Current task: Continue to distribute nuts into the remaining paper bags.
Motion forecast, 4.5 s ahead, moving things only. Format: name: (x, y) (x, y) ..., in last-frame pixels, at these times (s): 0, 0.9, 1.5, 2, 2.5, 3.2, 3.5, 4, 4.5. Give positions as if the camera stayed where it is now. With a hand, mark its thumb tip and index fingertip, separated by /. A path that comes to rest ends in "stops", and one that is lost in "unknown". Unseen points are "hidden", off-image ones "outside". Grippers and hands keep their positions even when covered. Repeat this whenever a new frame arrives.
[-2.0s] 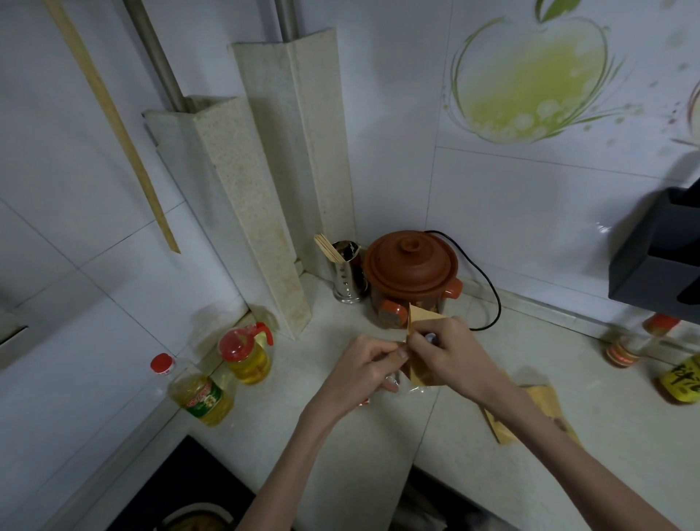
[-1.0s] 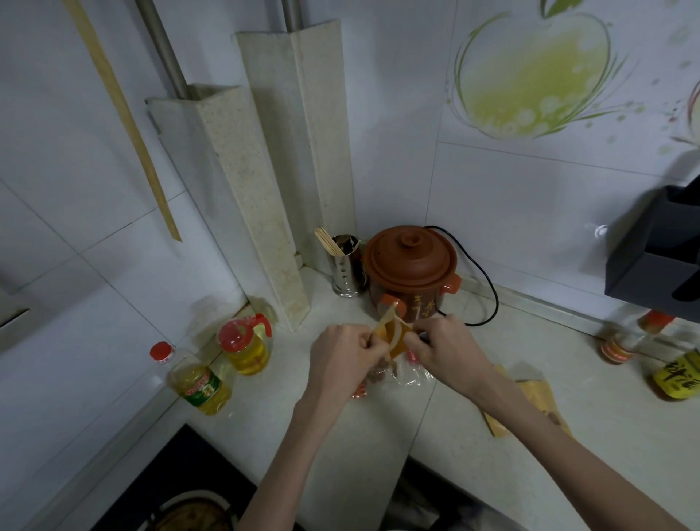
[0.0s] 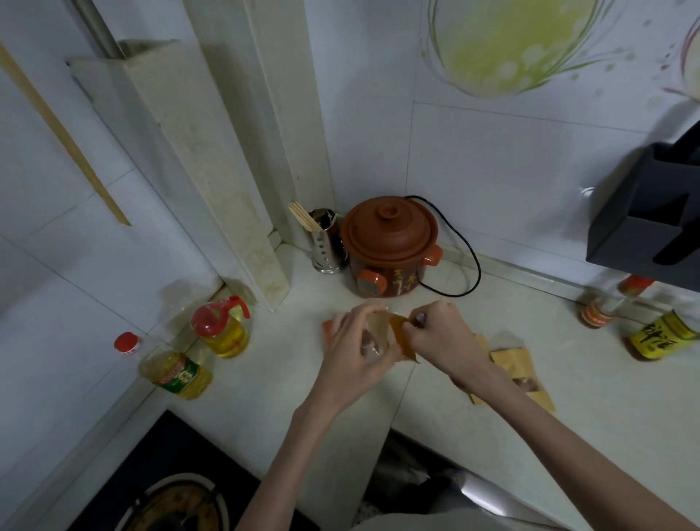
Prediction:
brown kraft paper pouch: (394, 336) (365, 396) (325, 365) (335, 353) (332, 334) (331, 342) stops
white soup spoon with red pattern: (420, 320) (461, 342) (421, 310) (391, 324) (396, 309) (387, 319) (383, 319) (376, 323) (360, 327)
clear plastic nut bag with orange and red print: (367, 343) (367, 343) (367, 343) (372, 331) (372, 304) (367, 315) (365, 315) (358, 317) (351, 319)
left hand: (410, 351)/(389, 303) (381, 387)/(371, 379) (337, 342)/(323, 349) (344, 341)/(340, 340) (345, 342)/(338, 321) (343, 346)/(338, 327) (342, 344)/(337, 330) (342, 344)/(336, 333) (337, 346)/(333, 336)
right hand: (410, 326)/(424, 343) (454, 336)/(456, 354) (430, 298)/(429, 311) (405, 307)/(409, 321) (415, 292)/(405, 295) (405, 306)/(408, 318) (401, 307)/(403, 318) (393, 317)/(397, 324) (373, 321)/(382, 326)

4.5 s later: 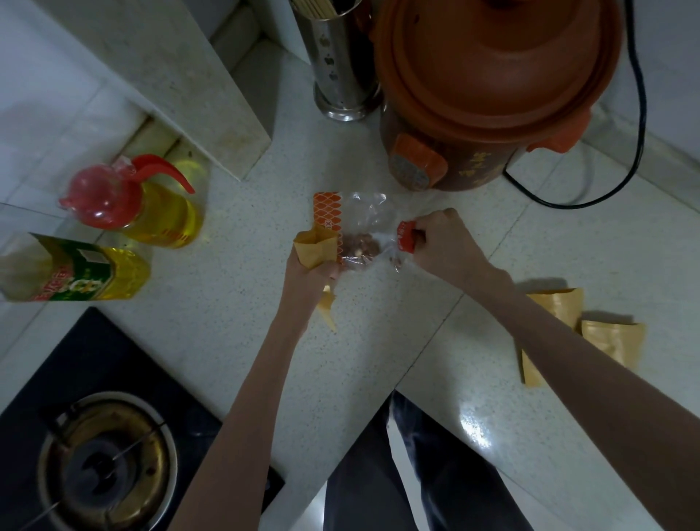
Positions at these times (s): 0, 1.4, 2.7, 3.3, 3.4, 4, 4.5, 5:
brown kraft paper pouch: (318, 265) (323, 268) (327, 267) (401, 257) (436, 268) (525, 313) (540, 295) (481, 298)
white soup spoon with red pattern: (380, 244) (418, 236) (515, 244) (586, 249) (611, 256) (695, 318) outside (659, 273)
clear plastic nut bag with orange and red print: (365, 231) (398, 242) (424, 246) (464, 331) stops
left hand: (335, 273)/(331, 251) (338, 271)/(341, 258) (341, 267)/(341, 250) (432, 272)/(416, 232) (458, 283)/(457, 242) (576, 347)/(529, 255) (586, 330)/(559, 250) (548, 329)/(495, 254)
right hand: (404, 236)/(418, 252) (456, 242)/(444, 236) (554, 249)/(535, 249) (654, 246)/(624, 251) (689, 247)/(656, 254) outside outside outside

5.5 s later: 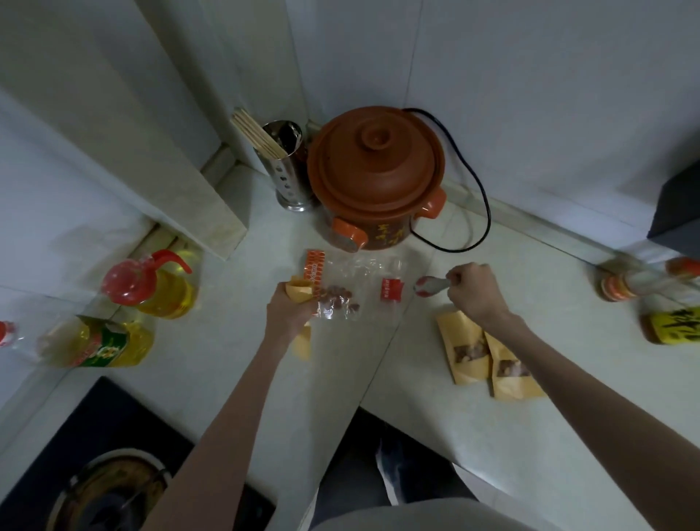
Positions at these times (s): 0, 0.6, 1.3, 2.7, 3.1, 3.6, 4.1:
brown kraft paper pouch: (300, 315) (309, 320) (323, 315) (308, 316) (305, 314) (313, 310) (384, 313)
white soup spoon with red pattern: (433, 285) (378, 298) (375, 297) (356, 296) (395, 294) (443, 294) (440, 298)
left hand: (323, 302)/(305, 286) (325, 307)/(308, 295) (337, 316)/(329, 296) (325, 316)/(319, 302) (323, 316)/(323, 307) (339, 310)/(323, 293) (398, 328)/(385, 297)
right hand: (461, 288)/(451, 289) (411, 291)/(400, 295) (408, 302)/(404, 306) (379, 301)/(375, 300) (421, 307)/(409, 296) (474, 304)/(462, 302) (485, 286)/(468, 292)

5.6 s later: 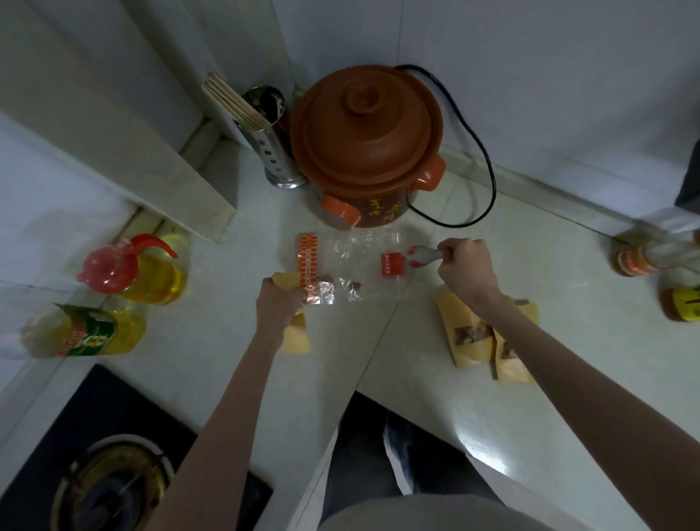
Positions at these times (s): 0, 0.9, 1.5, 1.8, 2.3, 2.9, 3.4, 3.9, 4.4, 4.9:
brown kraft paper pouch: (291, 312) (313, 298) (313, 300) (314, 297) (315, 299) (312, 299) (298, 300) (293, 304) (317, 306) (354, 332)
white soup spoon with red pattern: (425, 255) (384, 272) (369, 269) (354, 271) (346, 274) (346, 273) (353, 269) (410, 270) (439, 277) (419, 312)
clear plastic nut bag with orange and red print: (352, 267) (357, 262) (350, 259) (341, 255) (334, 259) (336, 260) (336, 263) (339, 267) (368, 283) (368, 283)
left hand: (307, 294)/(286, 283) (333, 300)/(316, 272) (332, 296)/(317, 274) (328, 300)/(317, 274) (329, 299)/(318, 276) (325, 303)/(320, 280) (313, 297)/(314, 284) (306, 302)/(306, 288) (340, 319)/(320, 295) (370, 345)/(354, 321)
right hand: (454, 261)/(441, 262) (404, 268)/(402, 267) (389, 269)/(389, 272) (380, 258)/(384, 269) (370, 269)/(371, 280) (365, 273)/(359, 284) (380, 271)/(376, 264) (439, 274)/(427, 272) (480, 282)/(463, 279) (465, 297)/(446, 305)

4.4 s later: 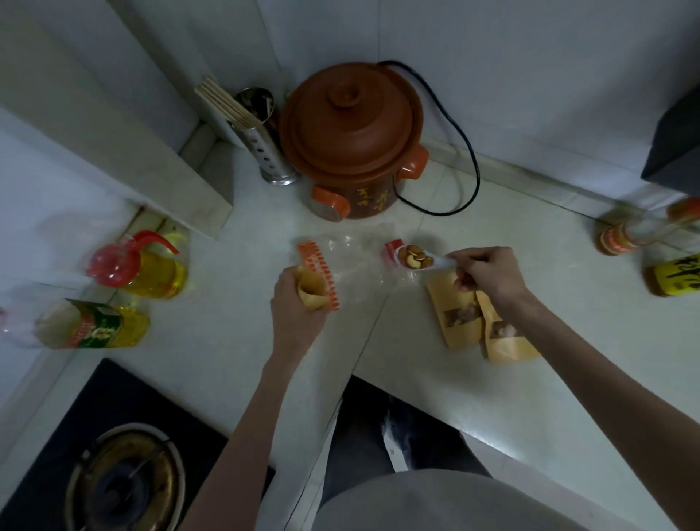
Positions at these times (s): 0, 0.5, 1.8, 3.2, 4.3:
brown kraft paper pouch: (311, 291) (343, 310) (334, 300) (351, 290) (433, 265)
white soup spoon with red pattern: (425, 259) (398, 290) (409, 270) (447, 263) outside
left hand: (333, 303)/(313, 281) (359, 323)/(343, 300) (352, 300)/(337, 275) (366, 307)/(358, 275) (454, 281)/(455, 232)
right hand: (464, 262)/(448, 260) (441, 268)/(423, 276) (432, 244)/(425, 251) (482, 236)/(463, 253) outside

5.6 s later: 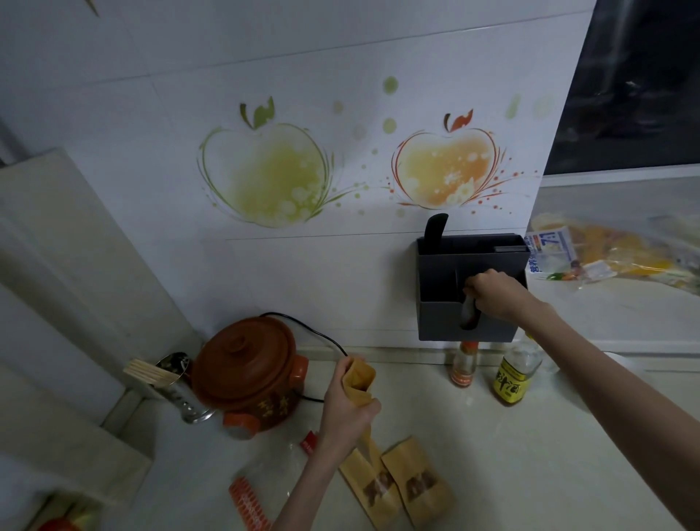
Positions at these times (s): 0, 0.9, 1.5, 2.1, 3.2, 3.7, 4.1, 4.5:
brown kraft paper pouch: (359, 389) (343, 381) (284, 400) (293, 395) (290, 414) (283, 423) (296, 437) (301, 417)
left hand: (377, 407)/(370, 369) (360, 393)/(351, 356) (308, 413)/(279, 388) (281, 380)/(272, 363) (262, 393)/(264, 396) (269, 399)/(270, 400) (284, 405)/(279, 409) (286, 400)/(285, 402)
right hand: (470, 291)/(468, 295) (423, 288)/(408, 288) (274, 415)/(270, 380) (297, 364)/(279, 357) (304, 374)/(298, 383) (283, 398)/(287, 407) (307, 407)/(306, 411) (310, 389)/(303, 398)

